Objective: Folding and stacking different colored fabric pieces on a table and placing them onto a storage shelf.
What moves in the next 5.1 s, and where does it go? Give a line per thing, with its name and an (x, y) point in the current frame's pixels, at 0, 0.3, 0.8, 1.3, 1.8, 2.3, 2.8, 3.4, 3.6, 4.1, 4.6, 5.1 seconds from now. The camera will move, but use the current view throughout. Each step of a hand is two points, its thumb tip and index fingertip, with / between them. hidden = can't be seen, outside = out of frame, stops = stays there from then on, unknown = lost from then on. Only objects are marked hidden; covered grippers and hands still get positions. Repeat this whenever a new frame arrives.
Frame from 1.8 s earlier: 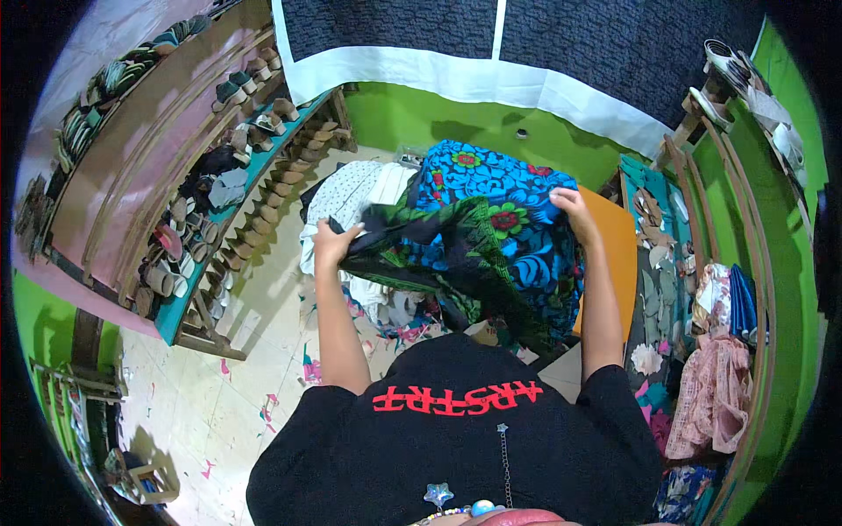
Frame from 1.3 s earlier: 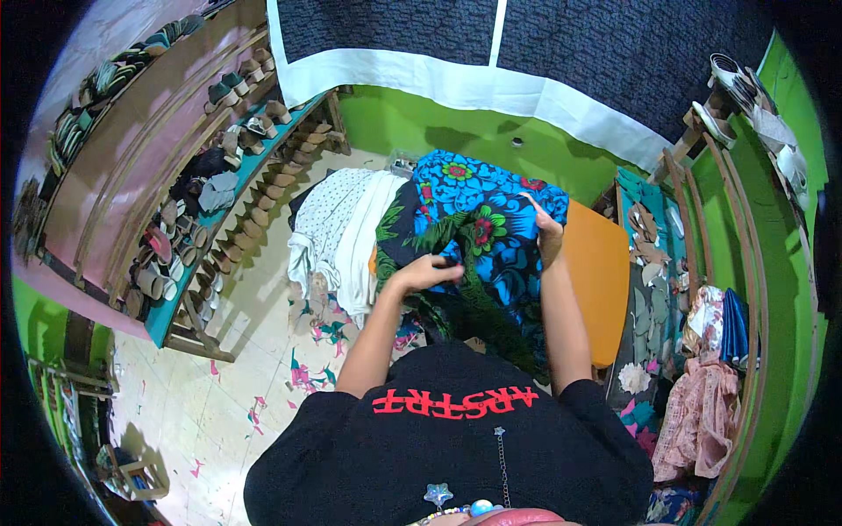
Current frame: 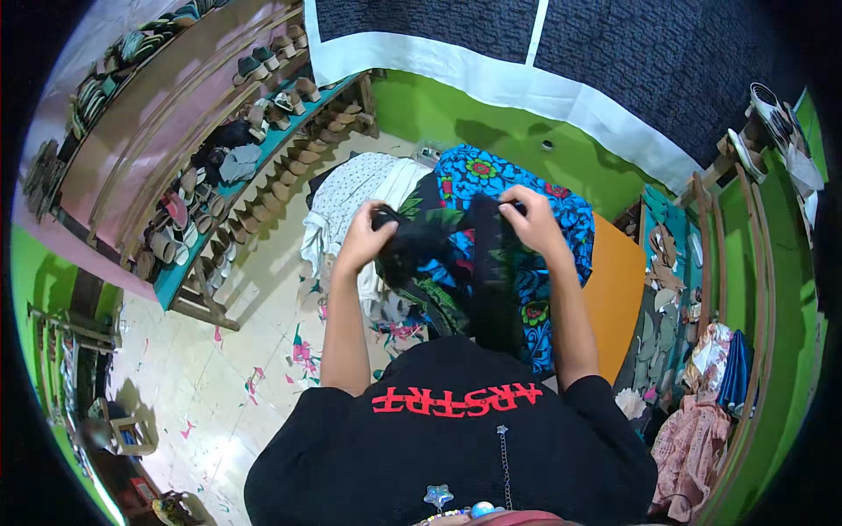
blue floral fabric with green and black border: (497, 243) (496, 239) (501, 245) (503, 251) (496, 251) (471, 253) (453, 265) (462, 251) (460, 249) (452, 247) (451, 243) (485, 264)
left hand: (402, 227)/(390, 214) (383, 206)/(384, 203) (419, 229)/(432, 230) (424, 247)/(433, 228) (377, 225)/(384, 223) (331, 235)/(339, 229) (314, 254)/(321, 251) (439, 302)/(432, 294) (435, 290)/(422, 288) (381, 256)/(363, 263) (388, 250)/(370, 259) (455, 294)/(444, 286)
right hand: (501, 209)/(501, 204) (477, 236)/(477, 235) (434, 222)/(432, 218) (437, 214)/(441, 213) (473, 257)/(479, 237) (503, 255)/(499, 242) (529, 250)/(534, 253) (467, 303)/(473, 284) (473, 299)/(478, 287) (530, 243)/(540, 229) (497, 269)/(509, 248) (574, 365)/(580, 372)

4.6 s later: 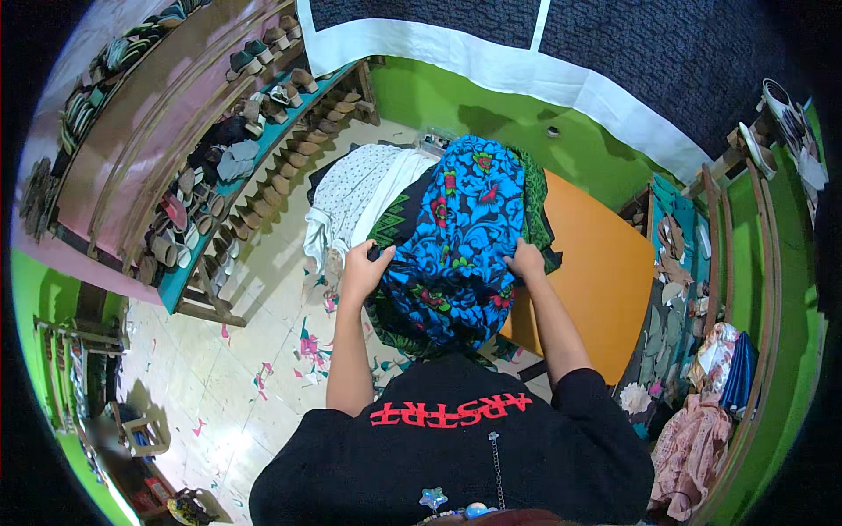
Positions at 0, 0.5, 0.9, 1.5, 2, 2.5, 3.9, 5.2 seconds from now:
blue floral fabric with green and black border: (458, 239) (493, 261) (485, 258) (457, 246) (462, 245) (476, 232) (498, 249) (523, 262)
left hand: (393, 251)/(375, 260) (463, 295)/(452, 286) (430, 274)/(413, 277) (346, 243)/(342, 256) (326, 227)/(322, 234) (333, 223)/(326, 234) (445, 194)/(440, 185) (502, 215)/(496, 210)
right hand: (505, 263)/(516, 241) (581, 361)/(587, 366) (586, 282)/(598, 272) (537, 305)/(565, 272) (611, 266)/(608, 258) (615, 162)/(605, 148) (582, 311)/(601, 307) (647, 327)/(654, 331)

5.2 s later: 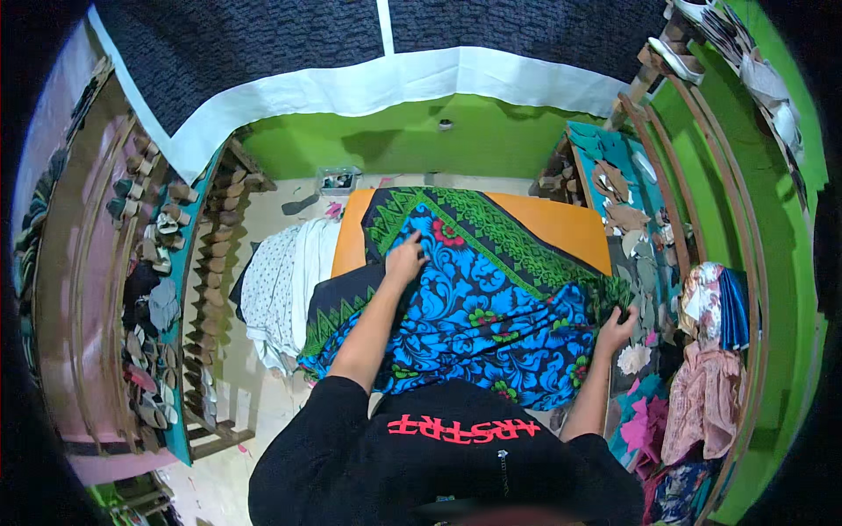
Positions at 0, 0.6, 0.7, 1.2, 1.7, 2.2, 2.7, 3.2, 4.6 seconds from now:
blue floral fabric with green and black border: (467, 302) (441, 312) (419, 318) (431, 304) (427, 307) (420, 307) (430, 307) (431, 317) (399, 318)
left hand: (426, 260)/(418, 257) (425, 333)/(431, 317) (412, 303)/(410, 295) (423, 248)/(409, 253) (419, 261)/(409, 263) (370, 266)/(363, 269) (401, 260)/(396, 259) (439, 275)/(432, 277) (283, 286)/(265, 267)
right hand: (620, 309)/(629, 308) (560, 209)/(543, 209) (485, 199)/(471, 194) (439, 240)/(442, 234) (431, 228)/(436, 219) (452, 216)/(455, 209) (458, 245)/(471, 237) (459, 230)/(464, 231) (446, 208)/(451, 204)

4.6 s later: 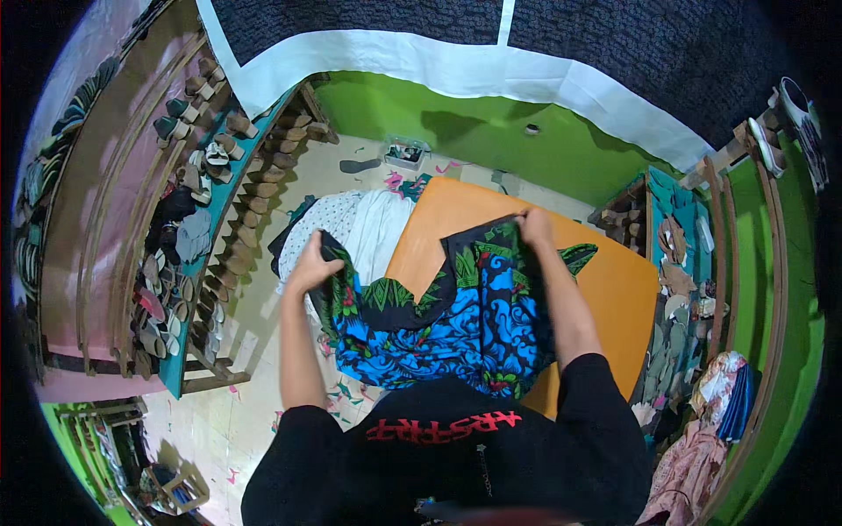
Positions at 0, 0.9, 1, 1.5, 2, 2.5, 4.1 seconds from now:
blue floral fabric with green and black border: (445, 322) (454, 297) (470, 289) (469, 313) (623, 85) (584, 187) (548, 222)
left hand: (333, 263)/(315, 237) (225, 234)/(226, 237) (311, 273)/(309, 272) (373, 327)/(368, 320) (474, 21)/(463, 6) (296, 65)/(299, 59) outside
right hand: (515, 219)/(520, 217) (656, 237)/(656, 228) (604, 272)/(603, 264) (527, 336)/(529, 331) (708, 183)/(708, 181) (758, 265)/(758, 263) (750, 229)/(746, 218)

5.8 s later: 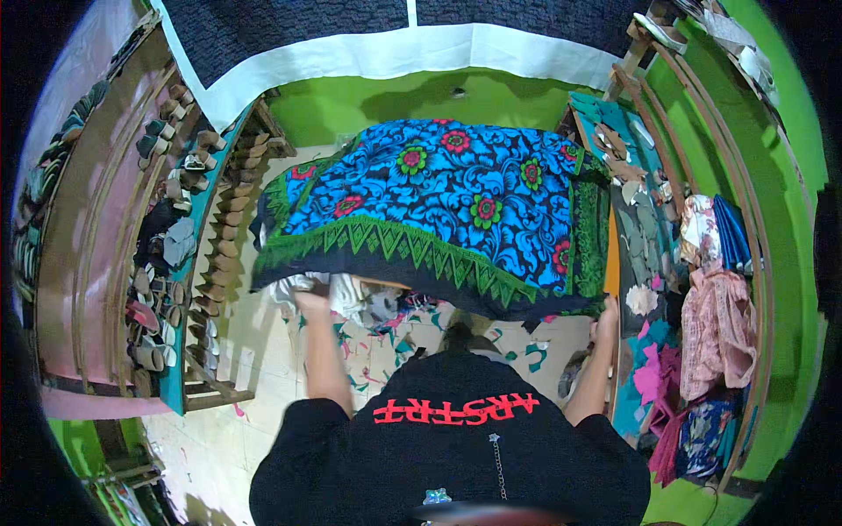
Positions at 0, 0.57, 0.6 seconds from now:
blue floral fabric with green and black border: (445, 210) (442, 234) (442, 233)
left hand: (285, 275)/(299, 254) (433, 277)/(460, 283) (435, 276)/(460, 283)
right hand: (606, 300)/(601, 294) (492, 370)/(494, 371) (489, 372)/(492, 373)

